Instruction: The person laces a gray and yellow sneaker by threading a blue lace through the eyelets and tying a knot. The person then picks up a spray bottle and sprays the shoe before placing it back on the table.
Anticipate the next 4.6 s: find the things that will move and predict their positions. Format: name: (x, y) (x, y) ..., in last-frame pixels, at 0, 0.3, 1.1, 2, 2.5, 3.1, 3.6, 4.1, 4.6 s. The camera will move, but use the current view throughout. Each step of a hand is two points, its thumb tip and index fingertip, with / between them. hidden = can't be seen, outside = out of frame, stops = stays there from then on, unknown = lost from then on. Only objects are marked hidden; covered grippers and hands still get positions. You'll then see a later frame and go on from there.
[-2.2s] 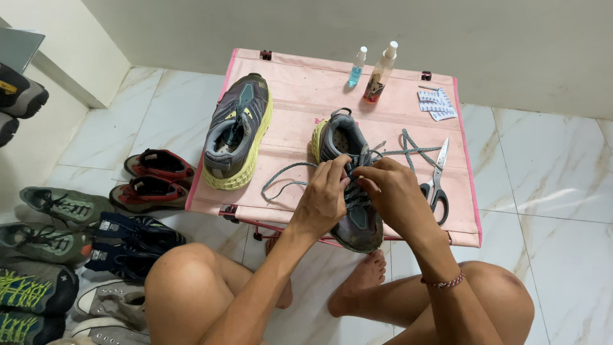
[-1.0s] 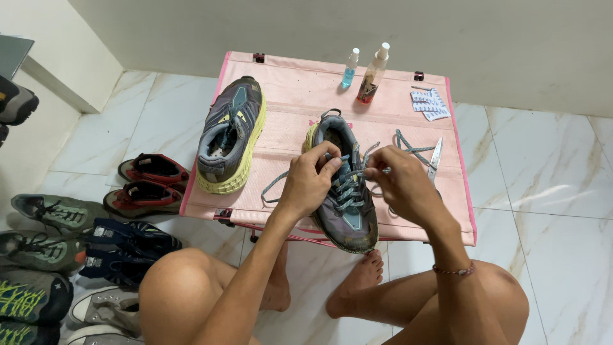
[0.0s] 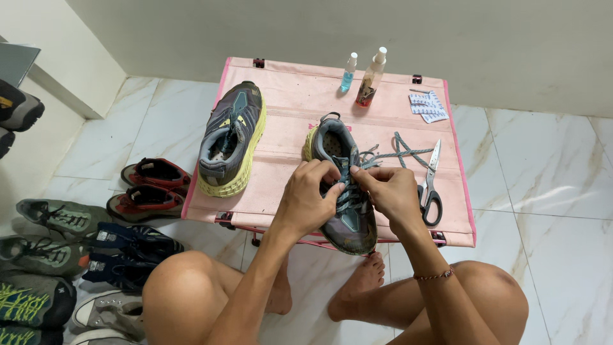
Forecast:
left hand: (343, 187)/(340, 180) (340, 194)/(338, 180) (336, 193)/(334, 179) (332, 187)/(336, 174) (337, 196)/(341, 175) (329, 197)/(334, 180) (334, 191)/(335, 184) (337, 190)/(338, 186) (335, 177)/(338, 171)
right hand: (353, 172)/(356, 182) (357, 172)/(357, 180) (356, 182)/(353, 177) (398, 162)/(407, 161) (349, 174)/(356, 180) (387, 147)/(385, 153) (377, 145)/(372, 154) (367, 160)/(365, 154) (375, 155)/(372, 150)

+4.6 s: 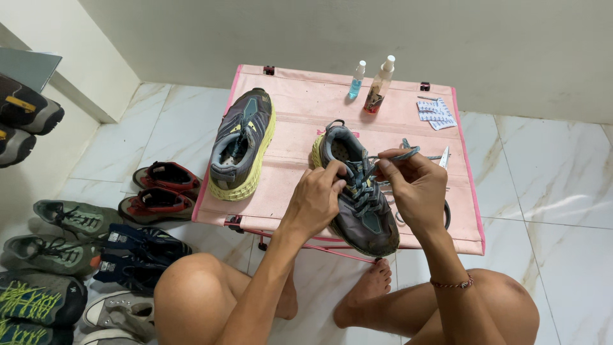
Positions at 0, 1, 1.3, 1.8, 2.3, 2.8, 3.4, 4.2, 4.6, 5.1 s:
gray and yellow sneaker: (355, 190) (358, 194) (356, 195) (353, 188) (355, 195) (356, 194) (355, 194) (337, 195) stops
blue-gray shoelace: (365, 184) (372, 185) (377, 185) (359, 181) (353, 200) (350, 195) (354, 195) (344, 195) (348, 189) (349, 190)
left hand: (343, 181)/(346, 175) (350, 168)/(348, 175) (351, 172)/(350, 171) (348, 169)/(356, 177) (299, 147)/(306, 134) (323, 159)/(334, 164) (349, 181)/(360, 188) (334, 159)/(337, 175) (341, 173)/(340, 190) (342, 182)/(340, 195)
right hand: (383, 160)/(380, 155) (419, 144)/(404, 148) (433, 146)/(420, 144) (334, 206)/(334, 220) (371, 184)/(361, 170) (366, 180)/(366, 168) (367, 177)/(365, 172) (358, 180)/(352, 179) stops

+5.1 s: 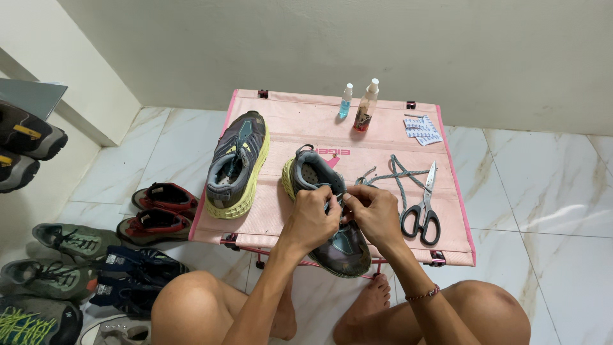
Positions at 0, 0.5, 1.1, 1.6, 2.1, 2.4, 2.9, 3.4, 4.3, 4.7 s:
blue-gray shoelace: (340, 205) (339, 208) (340, 208) (341, 208) (340, 208) (340, 208) (342, 202) (341, 203) (349, 194) (342, 201)
left hand: (333, 197)/(331, 210) (333, 197)/(331, 209) (335, 195)/(329, 208) (334, 194)/(330, 208) (332, 194)/(329, 210) (333, 194)/(329, 208) (335, 195)/(331, 206) (336, 193)/(333, 206) (342, 205)/(330, 192) (342, 207)/(328, 192)
right hand: (346, 195)/(342, 194) (345, 196)/(340, 194) (346, 197)/(339, 194) (345, 196)/(339, 194) (346, 197)/(340, 193) (345, 195)/(338, 194) (344, 198)/(341, 191) (339, 200)/(336, 191) (382, 169)/(377, 172) (345, 183)/(347, 189)

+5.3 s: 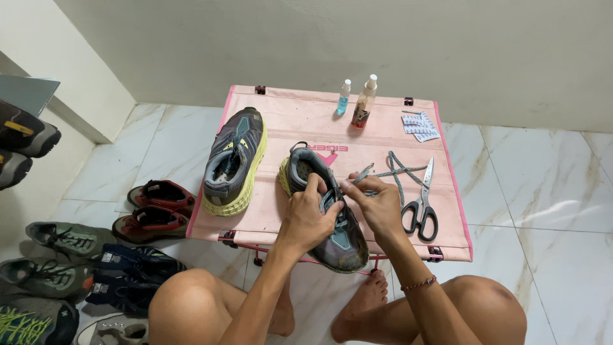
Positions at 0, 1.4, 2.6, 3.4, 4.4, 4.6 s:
blue-gray shoelace: (340, 198) (339, 198) (336, 199) (334, 202) (338, 185) (338, 185)
left hand: (339, 204)/(323, 191) (321, 209)/(325, 189) (320, 183)/(323, 183) (325, 177)/(326, 179) (305, 167)/(310, 170) (299, 171)/(306, 171)
right hand: (339, 183)/(343, 186) (360, 170)/(354, 178) (354, 174)/(348, 181) (342, 197)/(344, 201) (443, 170)/(434, 190) (429, 161)/(421, 184)

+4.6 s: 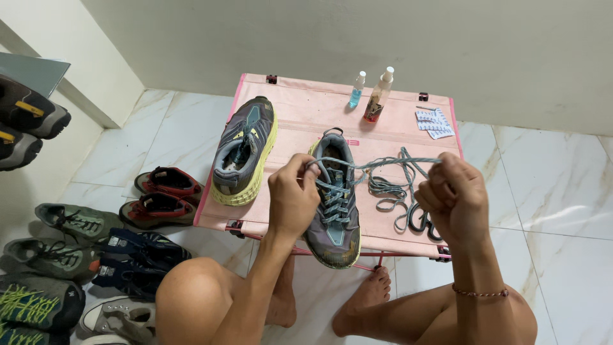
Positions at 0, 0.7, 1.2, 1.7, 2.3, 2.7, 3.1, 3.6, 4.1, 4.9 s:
blue-gray shoelace: (351, 180) (357, 183) (367, 193) (355, 205) (361, 197) (366, 195) (361, 192) (356, 194) (347, 193) (348, 196)
left hand: (311, 164)/(319, 164) (388, 209)/(392, 179) (368, 190)/(371, 200) (320, 192)/(323, 193) (327, 196)/(329, 188) (329, 183)/(332, 164) (334, 177)/(335, 178) (340, 171)/(338, 177) stops
right hand: (448, 159)/(437, 183) (370, 196)/(365, 153) (376, 201)/(366, 181) (384, 175)/(367, 168) (510, 144)/(492, 152) (425, 159)/(413, 162) (360, 208)/(360, 219) (354, 209)/(352, 218) (351, 201)/(346, 197) (354, 185)/(353, 188)

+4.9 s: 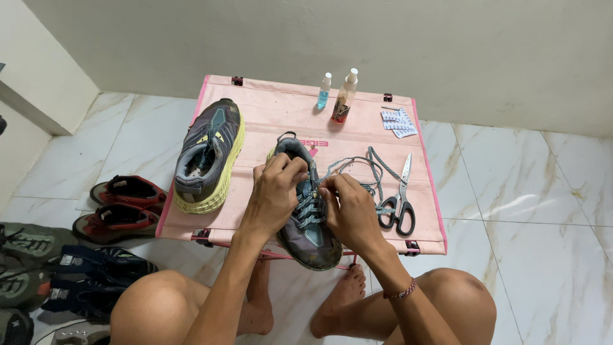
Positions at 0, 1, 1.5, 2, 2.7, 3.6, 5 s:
blue-gray shoelace: (317, 198) (311, 199) (308, 196) (310, 194) (310, 196) (312, 199) (304, 200)
left hand: (307, 171)/(305, 177) (307, 172)/(305, 169) (311, 171)/(301, 173) (308, 197)/(305, 194) (304, 204)/(303, 201) (303, 194)/(303, 196) (294, 195)/(297, 194)
right hand: (323, 187)/(322, 190) (309, 195)/(308, 197) (301, 197)/(305, 195) (310, 193)/(312, 198) (307, 193)/(310, 197) (318, 195)/(316, 197) (304, 195)/(305, 195)

